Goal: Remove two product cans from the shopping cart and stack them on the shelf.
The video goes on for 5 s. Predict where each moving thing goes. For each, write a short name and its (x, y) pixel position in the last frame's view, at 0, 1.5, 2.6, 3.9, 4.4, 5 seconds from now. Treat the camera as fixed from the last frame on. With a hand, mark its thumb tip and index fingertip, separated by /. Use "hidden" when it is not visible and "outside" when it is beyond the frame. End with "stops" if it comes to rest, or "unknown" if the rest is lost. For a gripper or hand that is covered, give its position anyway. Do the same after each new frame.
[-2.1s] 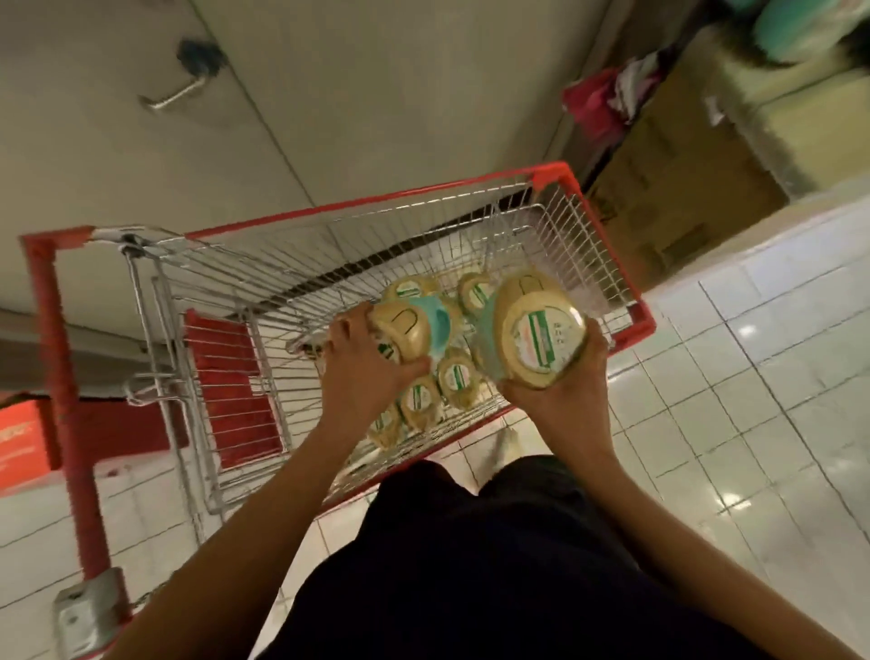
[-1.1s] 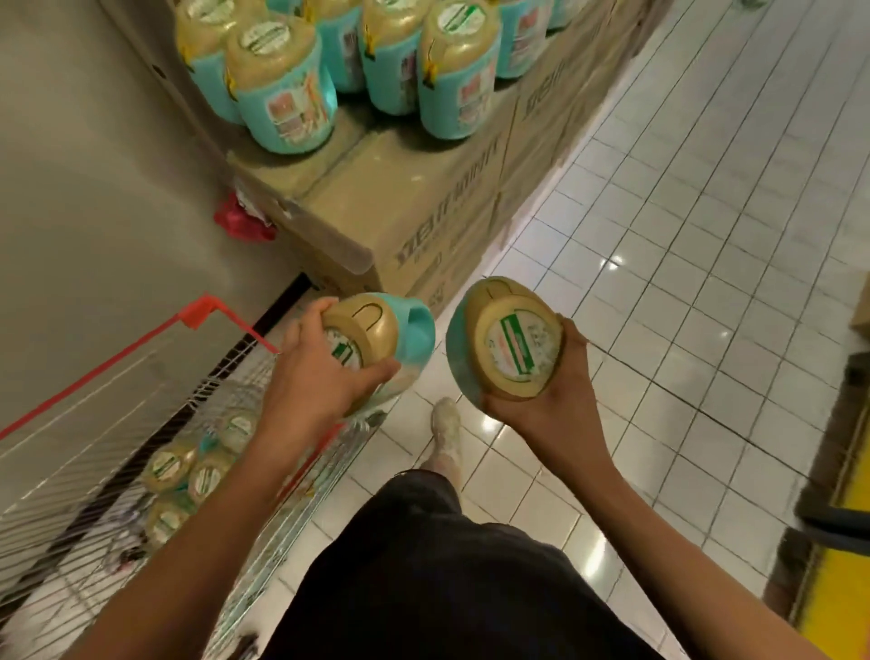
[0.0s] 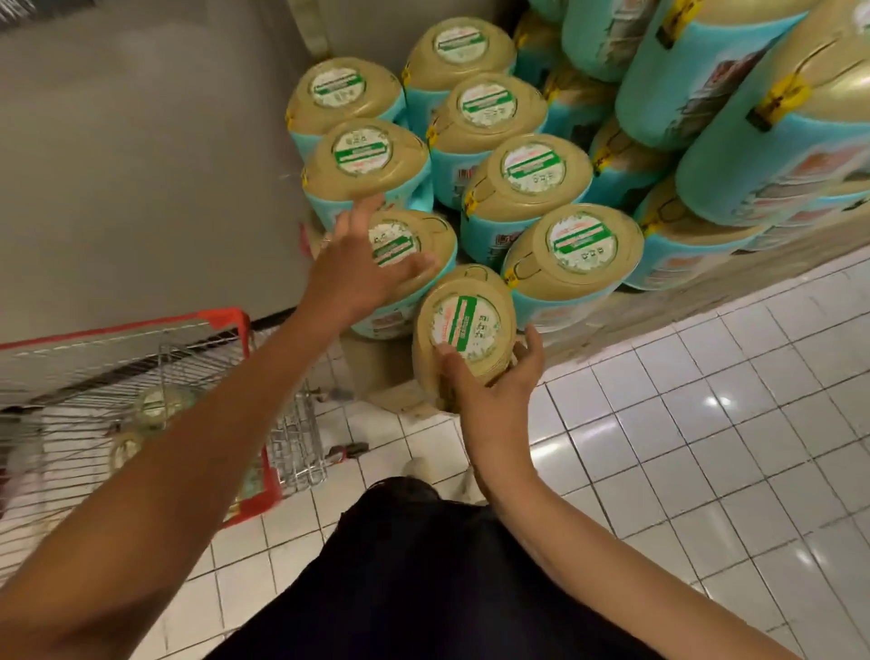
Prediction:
teal can with gold lid: (397, 265) (403, 239) stops
teal can with gold lid: (464, 333) (443, 320) stops
left hand: (434, 256)/(380, 200) (379, 286)/(335, 223) outside/(271, 628) outside outside (4, 495)/(2, 497)
right hand: (434, 352)/(519, 317) (420, 320)/(465, 345) (469, 582)/(464, 602) outside outside (7, 461)/(30, 437)

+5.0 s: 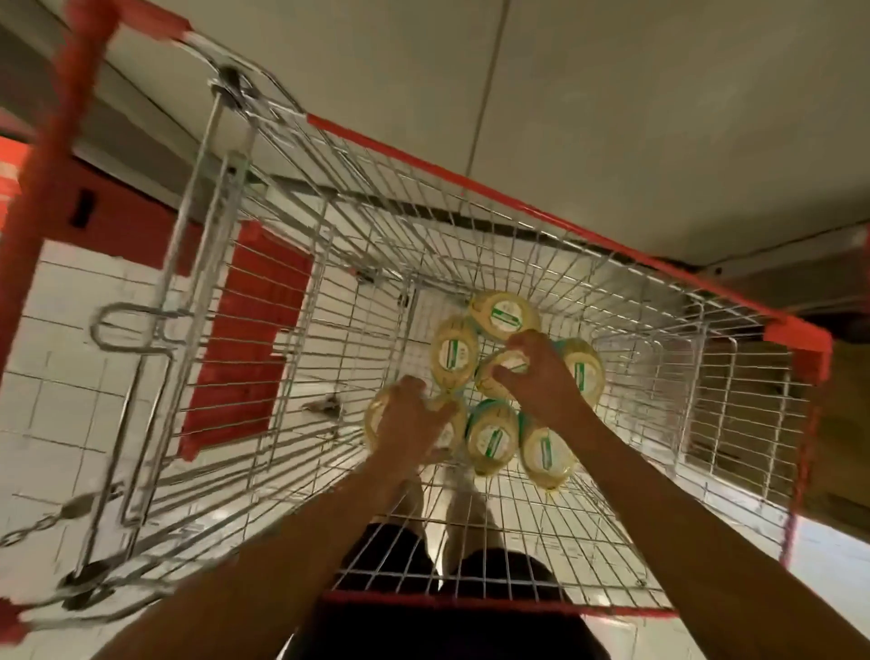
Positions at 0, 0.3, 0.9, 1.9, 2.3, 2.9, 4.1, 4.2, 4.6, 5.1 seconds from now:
teal can with gold lid: (454, 351) (454, 351) (443, 332) (411, 364) (437, 427) (631, 653) hidden hidden hidden hidden
teal can with gold lid: (504, 316) (504, 316) (483, 314) (525, 350) (587, 459) outside hidden hidden hidden hidden
left hand: (456, 403)/(424, 387) (476, 371)/(426, 344) (469, 353)/(415, 325) (436, 408)/(367, 341) (443, 492)/(383, 366) outside/(627, 520) unknown
right hand: (492, 375)/(508, 350) (489, 350)/(519, 307) (480, 344)/(502, 290) (512, 403)/(565, 321) (568, 539)/(643, 417) outside unknown

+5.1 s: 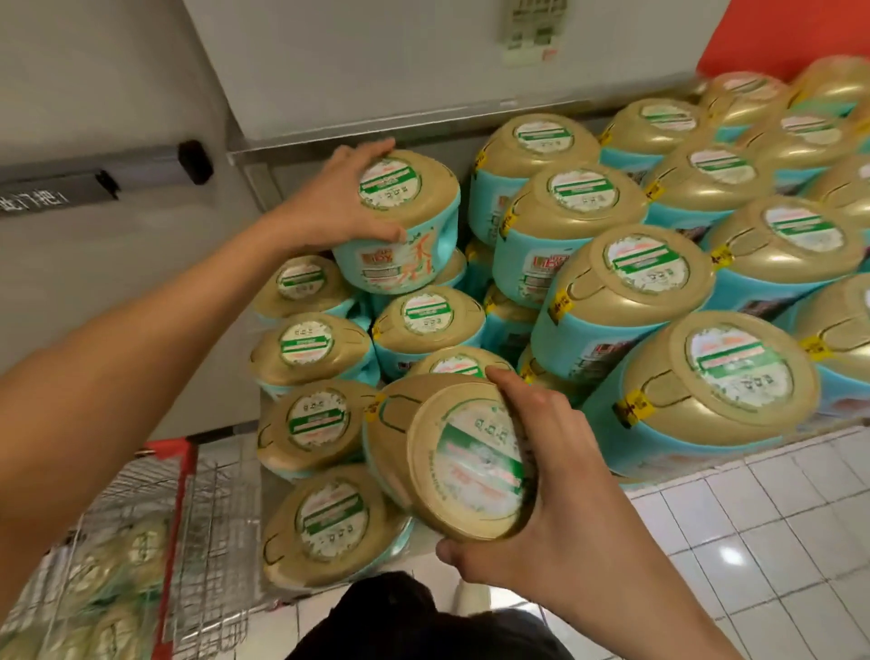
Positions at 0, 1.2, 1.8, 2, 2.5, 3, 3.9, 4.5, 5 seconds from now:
teal can with gold lid: (398, 220) (417, 197) (402, 185) (402, 185) (402, 185) (402, 185) (402, 185) (402, 185) hidden
teal can with gold lid: (451, 453) (427, 332) (399, 302) (380, 311) (384, 325) (377, 293) (417, 256) (442, 298) hidden
left hand: (404, 243)/(394, 145) (413, 216)/(414, 150) (401, 352)/(379, 295) (319, 302)/(318, 279) (343, 340)/(334, 303) (391, 345)/(329, 278) (426, 319)/(343, 236) (263, 574)/(268, 557) outside
right hand: (448, 579)/(474, 376) (427, 427)/(465, 276) (415, 375)/(487, 283) (438, 357)/(471, 295) (459, 315)/(441, 307) (469, 271)/(462, 268) (462, 291)/(507, 243) (407, 472)/(400, 480) outside

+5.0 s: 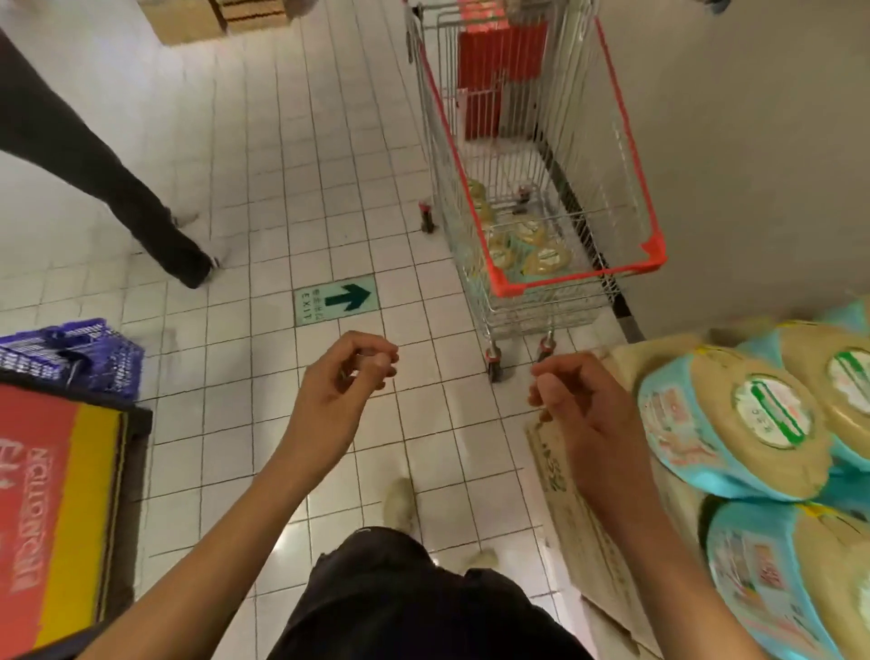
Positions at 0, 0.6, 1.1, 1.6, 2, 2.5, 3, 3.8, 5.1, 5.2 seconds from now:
teal can with gold lid: (465, 192) (465, 192) (465, 192) (465, 192) (465, 192) (465, 192) (471, 192) (478, 172) (505, 72) (491, 102)
teal can with gold lid: (471, 212) (471, 212) (471, 212) (471, 212) (471, 212) (471, 212) (463, 211) (491, 189) (457, 140) (435, 173)
left hand: (382, 352)/(395, 349) (323, 227)/(337, 233) (368, 103)/(375, 118) (394, 28)/(399, 35) (466, 60)/(470, 63) (469, 170)/(471, 161) (469, 199)/(479, 191) (469, 185)/(489, 163) (471, 83)/(543, 69) (455, 111)/(527, 101)
right hand: (543, 380)/(533, 375) (439, 288)/(430, 277) (453, 110)/(448, 102) (458, 55)/(456, 51) (475, 95)/(479, 93) (467, 187)/(486, 182) (460, 219)/(476, 196) (484, 192)/(508, 172) (432, 88)/(479, 123) (413, 118)/(452, 161)

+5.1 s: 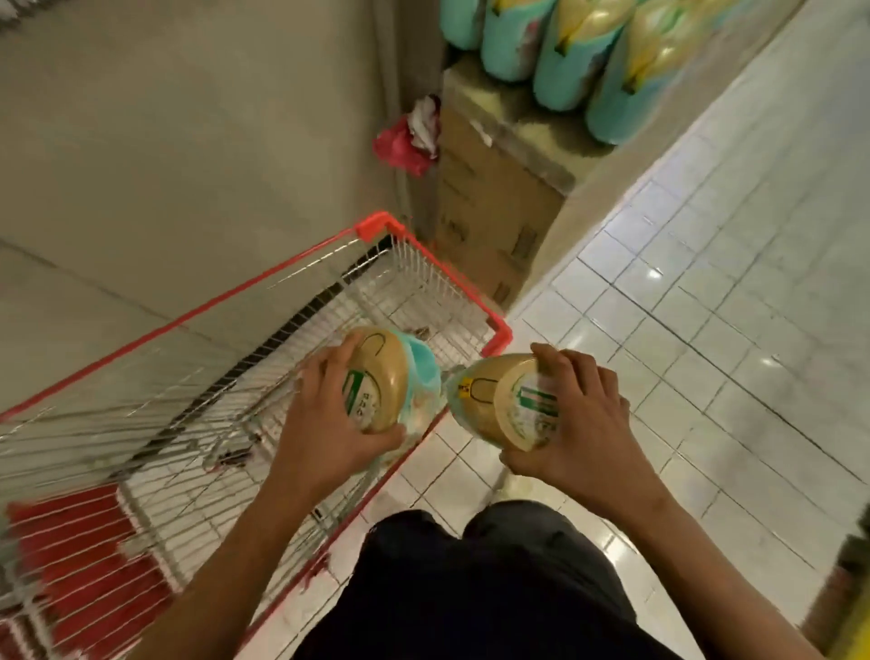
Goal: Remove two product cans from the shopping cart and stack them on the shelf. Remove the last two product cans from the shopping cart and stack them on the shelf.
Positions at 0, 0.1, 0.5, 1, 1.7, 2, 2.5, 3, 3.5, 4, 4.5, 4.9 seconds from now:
teal can with gold lid: (387, 381) (452, 369) (638, 307) (826, 135) outside outside outside outside outside stops
teal can with gold lid: (506, 401) (575, 396) (783, 354) outside outside outside outside outside outside stops
left hand: (408, 435)/(360, 329) (475, 426)/(445, 315) (674, 348)/(670, 240) outside outside outside outside outside outside (813, 141)/(804, 133) (842, 351)/(833, 337) (723, 401)/(701, 402)
right hand: (502, 460)/(532, 348) (571, 450)/(612, 345) (810, 382)/(837, 311) outside outside outside outside outside outside (786, 102)/(806, 90) (748, 227)/(761, 230) (667, 273)/(676, 279)

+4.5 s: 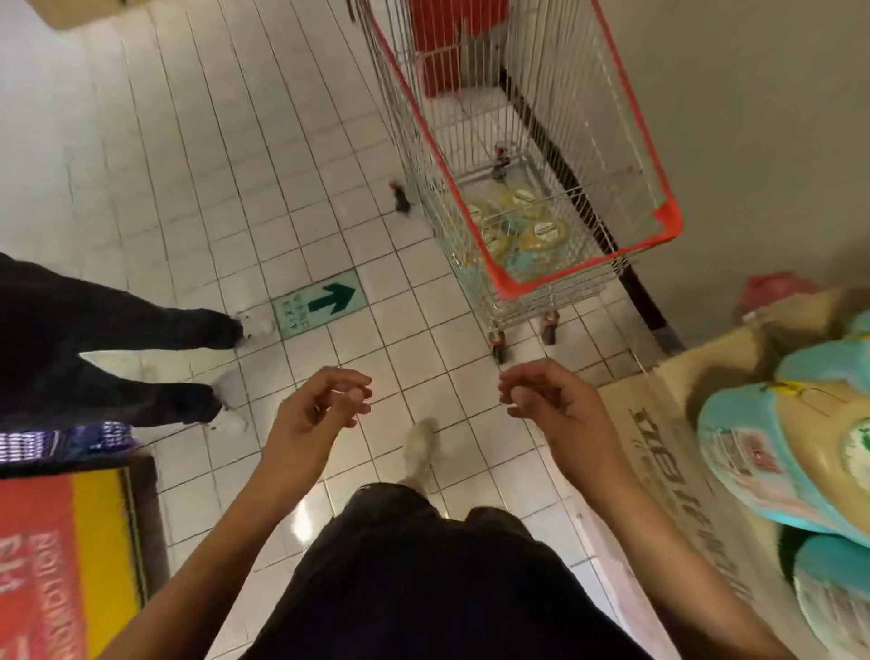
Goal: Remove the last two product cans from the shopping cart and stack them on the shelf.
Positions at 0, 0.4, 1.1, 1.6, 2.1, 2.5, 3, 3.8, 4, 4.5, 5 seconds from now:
teal can with gold lid: (473, 218) (473, 218) (473, 218) (473, 218) (486, 213) (490, 158) (517, 50) (633, 49) (716, 80) outside outside
teal can with gold lid: (519, 201) (519, 201) (519, 201) (519, 201) (513, 201) (537, 157) (584, 48) (619, 96) (689, 138) outside outside
left hand: (352, 392)/(367, 387) (367, 239)/(374, 242) (462, 26)/(464, 36) (464, 208)/(469, 186) (481, 233)/(482, 196) (480, 173)/(486, 139) (501, 69)/(522, 12) (593, 64)/(696, 12) (661, 101)/(801, 27) outside outside
right hand: (515, 395)/(504, 381) (498, 293)/(486, 274) (523, 81)/(521, 67) (508, 200)/(526, 183) (507, 222)/(534, 189) (523, 172)/(562, 150) (564, 76)/(619, 34) (557, 107)/(694, 109) (606, 174)/(790, 127) outside outside

